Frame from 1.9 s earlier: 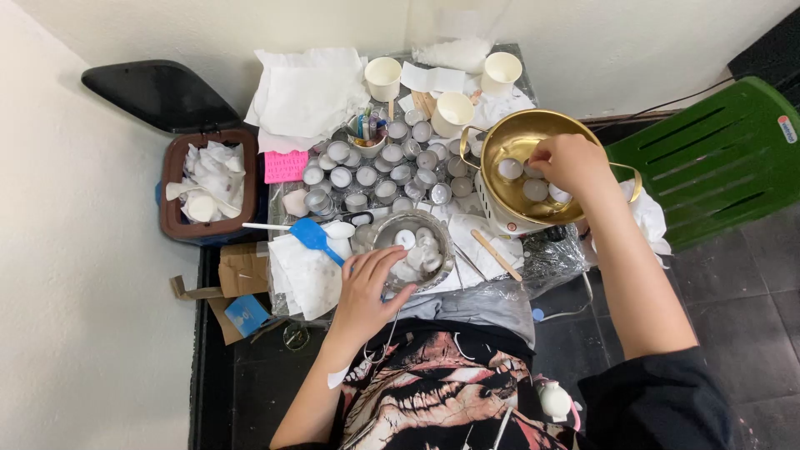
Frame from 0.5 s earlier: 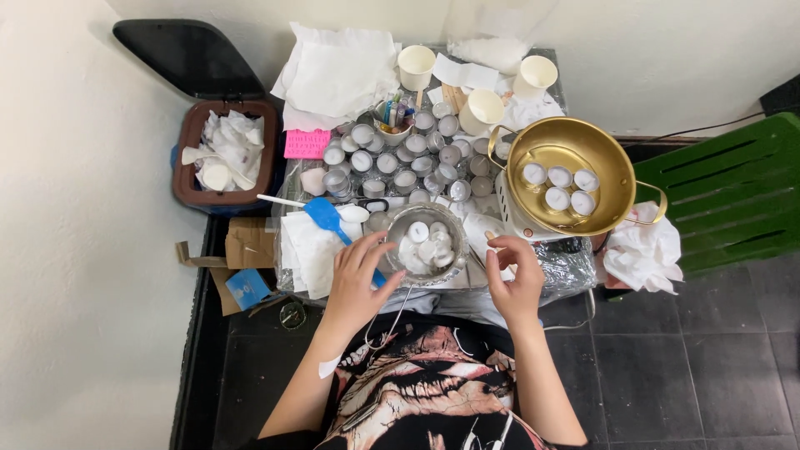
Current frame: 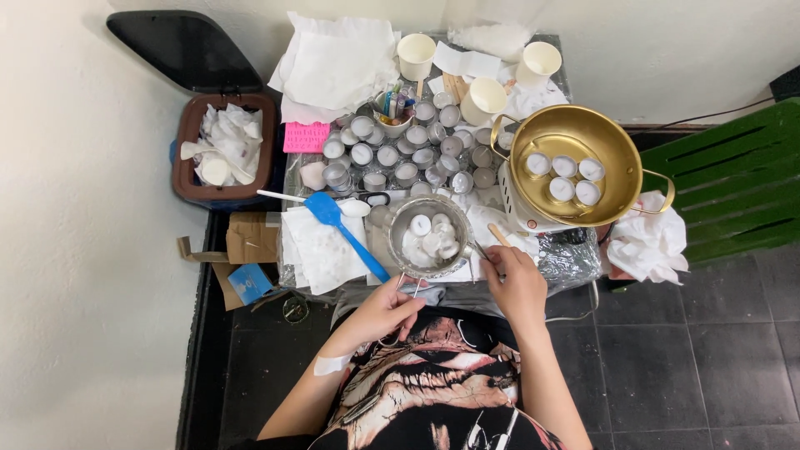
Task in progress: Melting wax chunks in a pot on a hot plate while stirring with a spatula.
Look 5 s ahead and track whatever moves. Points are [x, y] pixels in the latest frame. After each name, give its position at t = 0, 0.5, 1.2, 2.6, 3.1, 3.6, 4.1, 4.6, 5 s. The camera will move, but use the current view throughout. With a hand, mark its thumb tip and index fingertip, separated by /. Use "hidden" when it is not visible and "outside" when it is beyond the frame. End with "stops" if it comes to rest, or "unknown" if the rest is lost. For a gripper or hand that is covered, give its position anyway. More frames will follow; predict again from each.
small steel melting pot with wire handle: [429, 236] [438, 241] [432, 234] [427, 236] [427, 234] [428, 235] [437, 232] [440, 234] [450, 240]
blue silicone spatula: [346, 234] [346, 234] [346, 234] [469, 269] [427, 213] [402, 211] [392, 215] [403, 208] [439, 215]
left hand: [422, 303]/[427, 288] [414, 300]/[416, 281] [423, 298]/[427, 289] [467, 345]/[462, 308] [424, 298]/[430, 301] [423, 295]/[420, 295] [429, 293]/[421, 297] [428, 296]/[420, 299] [432, 299]/[422, 301]
right hand: [483, 263]/[489, 253] [508, 259]/[513, 250] [505, 263]/[509, 253] [447, 284]/[448, 273] [415, 221]/[420, 203] [390, 216]/[398, 198] [386, 221]/[383, 196] [395, 216]/[399, 199] [427, 218]/[437, 203]

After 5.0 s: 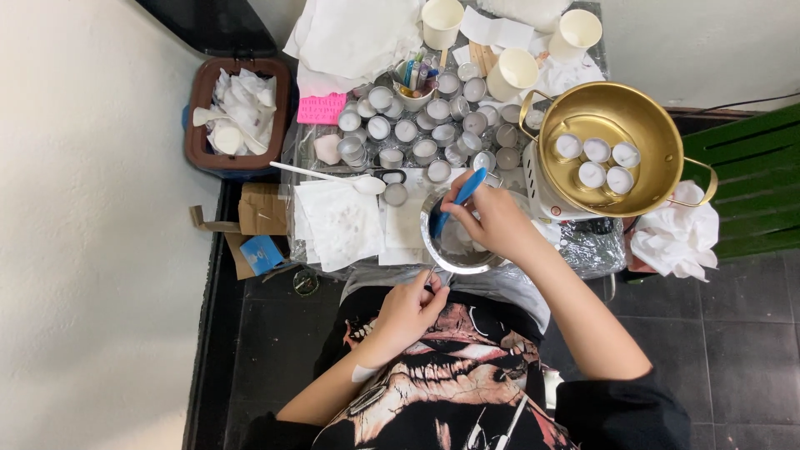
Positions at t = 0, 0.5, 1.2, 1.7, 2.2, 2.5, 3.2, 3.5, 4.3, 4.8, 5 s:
small steel melting pot with wire handle: [468, 230] [473, 231] [476, 232] [478, 235] [485, 235] stops
blue silicone spatula: [456, 202] [438, 186] [491, 185] [473, 194] [438, 212] [446, 219] [504, 248] [492, 281] [542, 265] [492, 302] [489, 298]
right hand: [445, 207]/[456, 191] [428, 196]/[436, 178] [478, 188]/[493, 176] [465, 198]/[474, 187] [434, 220]/[436, 203] [442, 231]/[434, 215] [496, 257]/[501, 244] [490, 293]/[495, 279] [526, 265]/[537, 260] [492, 305]/[495, 298] [488, 304]/[489, 298]

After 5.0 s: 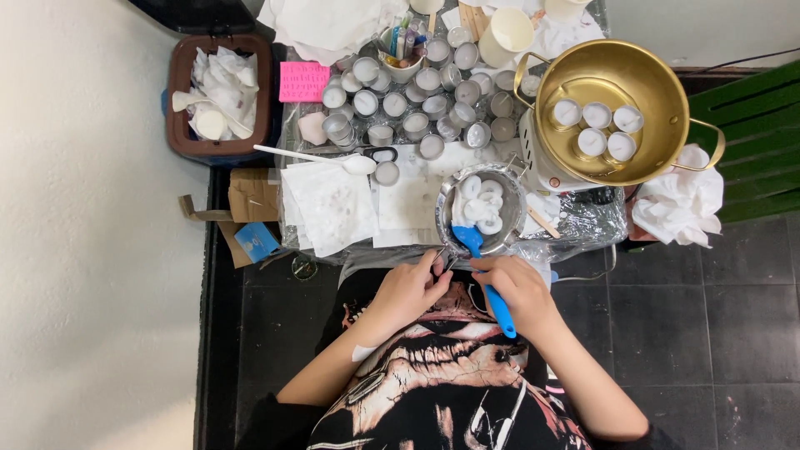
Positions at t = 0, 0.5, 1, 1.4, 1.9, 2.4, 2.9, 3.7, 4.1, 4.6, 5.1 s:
small steel melting pot with wire handle: [480, 210] [473, 203] [474, 203] [475, 203] [470, 199] [471, 202] [465, 200] [463, 200] [464, 202] [465, 200] [470, 201]
blue silicone spatula: [486, 279] [493, 265] [516, 246] [530, 226] [511, 261] [515, 254] [519, 244] [536, 217] [529, 200] [535, 215] [521, 220]
right hand: [484, 286]/[485, 280] [478, 256]/[490, 261] [506, 241]/[524, 247] [527, 223]/[546, 226] [501, 256]/[516, 257] [514, 252]/[512, 253] [512, 242]/[516, 240] [521, 212]/[530, 212] [518, 201]/[523, 198] [528, 210]/[534, 208] [513, 221]/[513, 212]

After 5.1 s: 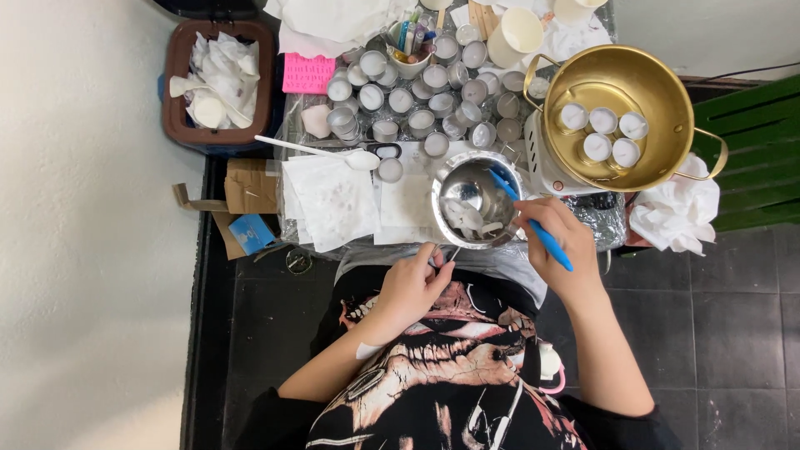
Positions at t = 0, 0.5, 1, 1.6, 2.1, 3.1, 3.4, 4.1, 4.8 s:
blue silicone spatula: [530, 220] [533, 250] [535, 251] [581, 243] [577, 247] [572, 247] [575, 245] [566, 241] [563, 238]
right hand: [522, 220]/[522, 212] [525, 248]/[533, 248] [524, 252]/[527, 249] [582, 243]/[596, 239] [615, 249]/[596, 245] [601, 249]/[591, 247] [603, 249]/[600, 246] [582, 252]/[601, 250] [598, 251]/[599, 256]

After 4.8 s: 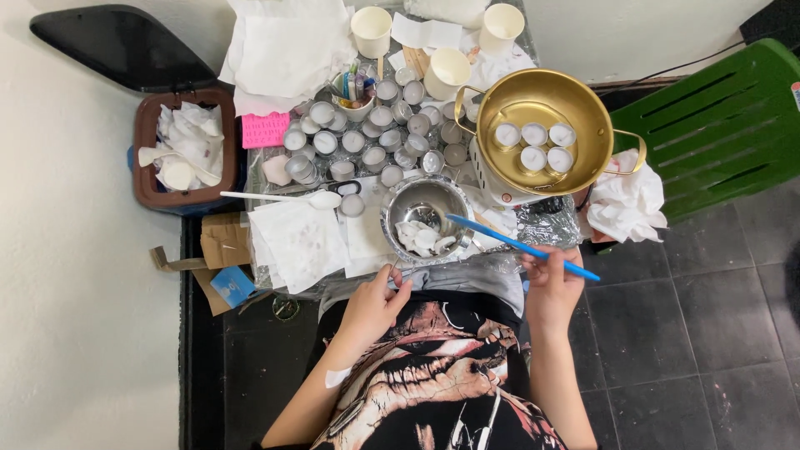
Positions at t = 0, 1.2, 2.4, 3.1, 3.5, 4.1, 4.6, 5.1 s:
small steel melting pot with wire handle: [426, 219] [430, 224] [433, 224] [440, 230] [438, 228] stops
blue silicone spatula: [521, 246] [525, 256] [528, 263] [534, 277] [534, 282] [490, 281] [486, 273] [519, 274]
right hand: [554, 253]/[556, 258] [545, 264]/[559, 265] [544, 271]/[563, 275] [549, 280]/[578, 273] [550, 282]/[581, 279] [497, 285]/[525, 279] [486, 276]/[510, 275] [530, 282]/[555, 285]

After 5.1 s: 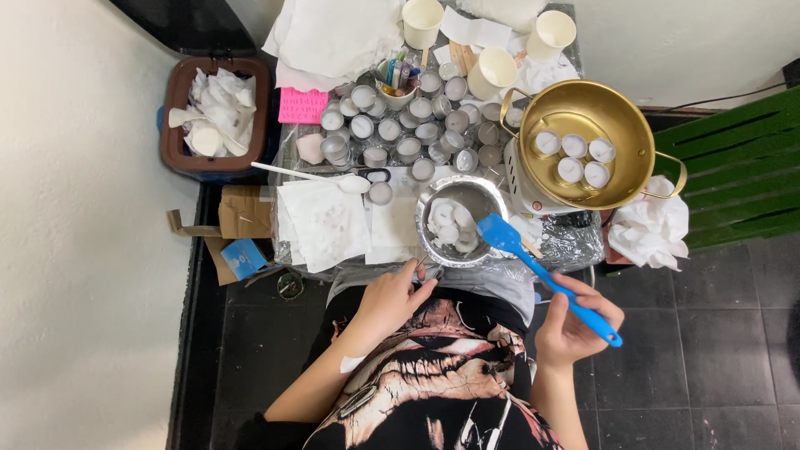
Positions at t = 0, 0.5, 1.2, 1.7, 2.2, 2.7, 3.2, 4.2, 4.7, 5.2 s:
small steel melting pot with wire handle: [461, 220] [451, 216] [408, 216] [409, 216] [423, 218] [427, 215] [437, 209] stops
blue silicone spatula: [548, 279] [549, 273] [502, 238] [482, 227] [488, 231] [498, 244] stops
left hand: [434, 284]/[418, 278] [429, 279]/[416, 278] [380, 278]/[366, 280] [385, 280]/[372, 272] [401, 282]/[391, 276] [411, 287]/[405, 279] [401, 265]/[394, 230] stops
right hand: [557, 288]/[583, 295] [559, 293]/[585, 297] [537, 269]/[539, 261] [502, 258]/[510, 248] [506, 253]/[517, 242] [442, 284]/[444, 261] [441, 284]/[439, 259] [443, 283]/[439, 265] stops

